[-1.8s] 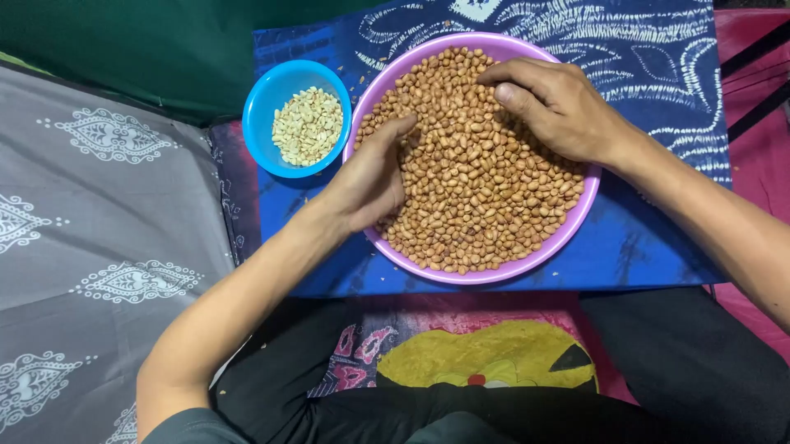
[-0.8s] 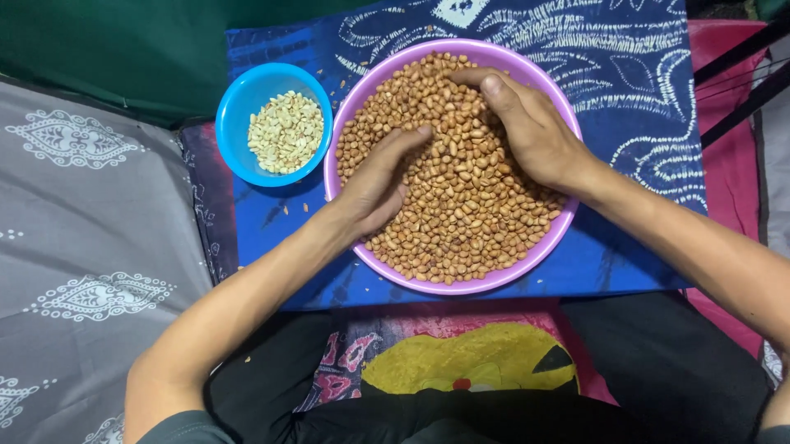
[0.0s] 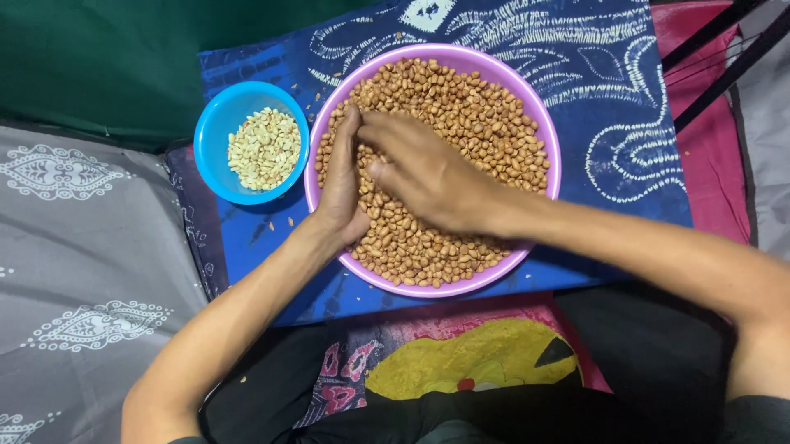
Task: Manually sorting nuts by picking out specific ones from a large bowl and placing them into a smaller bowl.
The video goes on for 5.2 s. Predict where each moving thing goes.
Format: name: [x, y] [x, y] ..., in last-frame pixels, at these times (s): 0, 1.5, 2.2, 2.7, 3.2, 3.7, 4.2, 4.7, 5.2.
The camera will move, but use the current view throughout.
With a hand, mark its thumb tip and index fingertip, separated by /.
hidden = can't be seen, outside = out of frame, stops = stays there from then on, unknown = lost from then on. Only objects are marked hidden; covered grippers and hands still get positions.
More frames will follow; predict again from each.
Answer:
left hand: [337, 110]/[383, 116] [449, 238]/[477, 178] [434, 266]/[450, 214] [394, 126]/[396, 100] [363, 127]/[403, 102] [369, 184]/[400, 142] [414, 243]/[419, 194] [393, 216]/[402, 187] [385, 144]/[387, 109]
right hand: [378, 169]/[359, 132] [520, 106]/[489, 98] [477, 145]/[470, 122] [444, 93]/[438, 93] [457, 79]/[421, 99] [463, 107]/[411, 136] [448, 194]/[419, 181] [453, 209]/[431, 189] [439, 101]/[440, 89]

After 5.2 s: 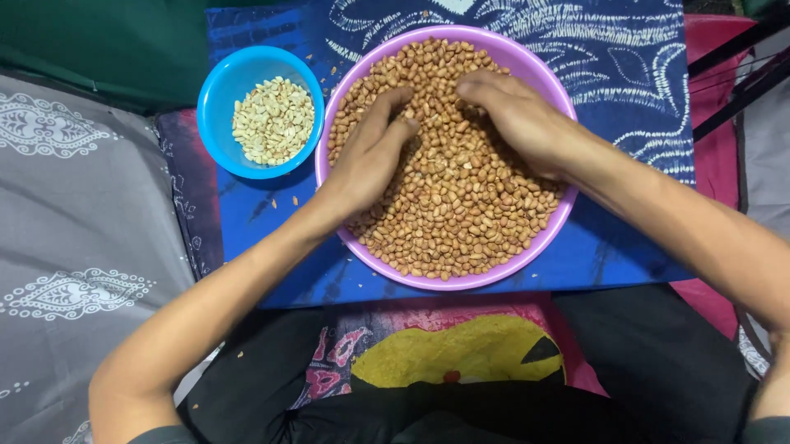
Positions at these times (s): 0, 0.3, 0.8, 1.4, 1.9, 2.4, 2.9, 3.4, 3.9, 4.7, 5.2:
left hand: [409, 127]/[409, 93] [381, 109]/[422, 100] [389, 144]/[426, 121] [400, 163]/[426, 136] [413, 178]/[431, 163] [416, 203]/[420, 191] [401, 169]/[409, 154] [417, 173]/[414, 158] [313, 118]/[314, 108] [210, 53]/[205, 29] [318, 146]/[313, 116]
right hand: [466, 89]/[462, 78] [479, 75]/[450, 99] [493, 94]/[444, 113] [484, 139]/[448, 134] [472, 189]/[465, 180] [477, 154]/[475, 147] [470, 151]/[473, 150] [462, 174]/[469, 169] [469, 145]/[468, 140] [311, 74]/[295, 74] [437, 136]/[445, 127]

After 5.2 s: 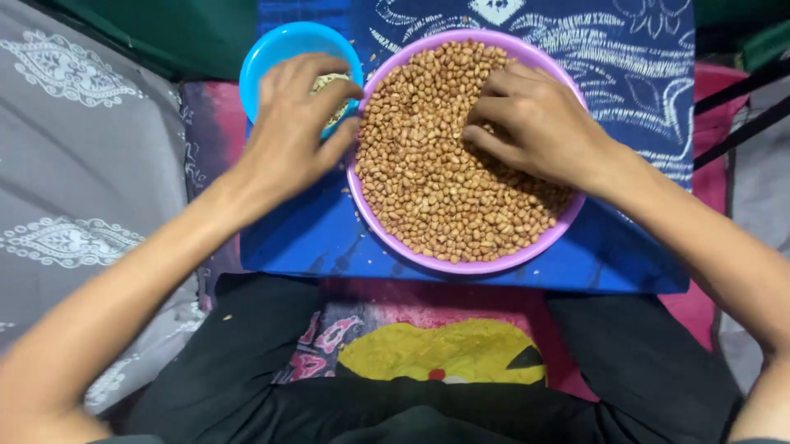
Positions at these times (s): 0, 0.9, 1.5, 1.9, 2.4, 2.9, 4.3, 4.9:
left hand: [356, 126]/[357, 95] [438, 135]/[431, 128] [399, 70]/[397, 65] [320, 74]/[322, 70] [375, 138]/[378, 129] [310, 100]/[310, 88] [443, 175]/[454, 93] [432, 140]/[447, 106]
right hand: [471, 131]/[479, 123] [520, 124]/[518, 111] [517, 137]/[513, 129] [510, 144]/[510, 142] [453, 178]/[444, 170] [506, 103]/[493, 84] [466, 156]/[450, 118] [491, 71]/[478, 117]

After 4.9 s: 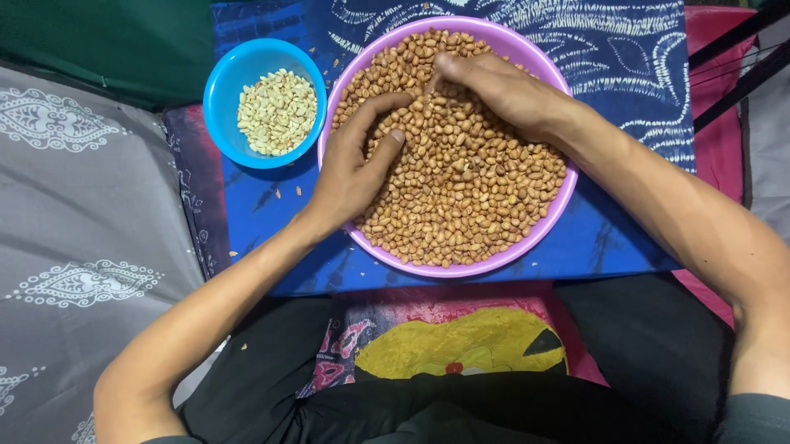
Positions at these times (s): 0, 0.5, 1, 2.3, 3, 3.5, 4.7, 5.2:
left hand: [397, 137]/[408, 102] [440, 156]/[412, 90] [404, 139]/[407, 94] [372, 104]/[412, 97] stops
right hand: [446, 62]/[444, 109] [470, 31]/[435, 92] [477, 21]/[424, 46] [469, 66]/[415, 111] [455, 146]/[454, 112] [422, 162]/[421, 124] [434, 125]/[431, 98] [400, 184]/[426, 91]

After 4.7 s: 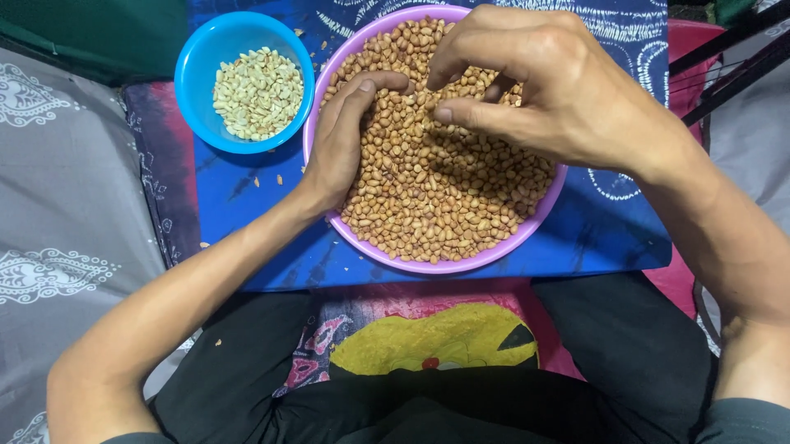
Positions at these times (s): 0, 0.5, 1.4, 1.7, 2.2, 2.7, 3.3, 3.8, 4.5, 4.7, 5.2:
left hand: [363, 89]/[406, 88] [363, 88]/[401, 79] [358, 86]/[401, 88] [358, 88]/[401, 90] [358, 87]/[401, 89] [411, 135]/[415, 87] [381, 95]/[406, 76] [404, 139]/[408, 81] [412, 132]/[413, 97] [412, 132]/[413, 97] [393, 107]/[407, 90]
right hand: [440, 112]/[438, 83] [391, 174]/[420, 79] [445, 76]/[435, 72] [438, 86]/[436, 82] [455, 70]/[457, 67] [421, 178]/[438, 79] [452, 138]/[449, 92] [452, 120]/[450, 91] [443, 118]/[444, 81] [442, 117]/[446, 86] [439, 82]/[459, 107]

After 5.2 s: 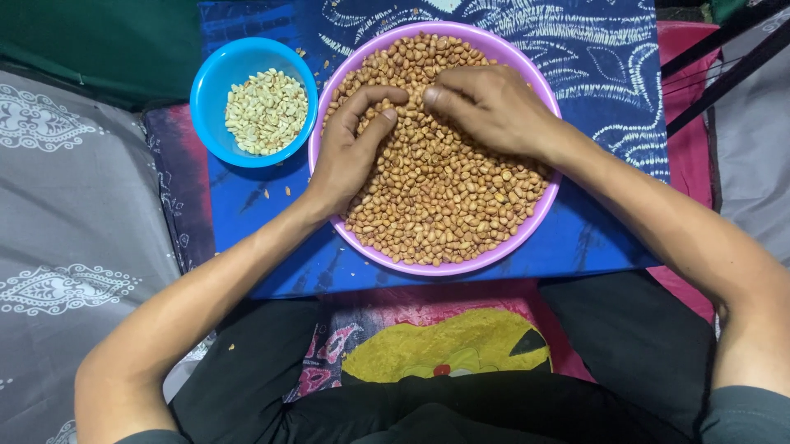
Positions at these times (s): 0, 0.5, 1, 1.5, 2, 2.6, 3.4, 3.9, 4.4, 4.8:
handful of brown peanuts: hidden [467, 106] [459, 124] hidden hidden hidden hidden hidden hidden hidden
handful of brown peanuts: hidden hidden hidden hidden hidden hidden [427, 146] [438, 138] [460, 136] [488, 81]
left hand: [389, 118]/[403, 102] [382, 111]/[406, 99] [373, 106]/[406, 101] [371, 103]/[404, 99] [431, 157]/[420, 99] [403, 145]/[416, 95] [391, 97]/[430, 84] [388, 89]/[443, 79] [345, 102]/[399, 108] [358, 134]/[379, 112]
right hand: [433, 93]/[454, 115] [463, 47]/[444, 93] [475, 33]/[427, 102] [483, 49]/[432, 106] [453, 167]/[445, 141] [527, 147]/[483, 109] [480, 98]/[452, 116] [502, 80]/[418, 107] [521, 62]/[432, 104] outside/[457, 47]

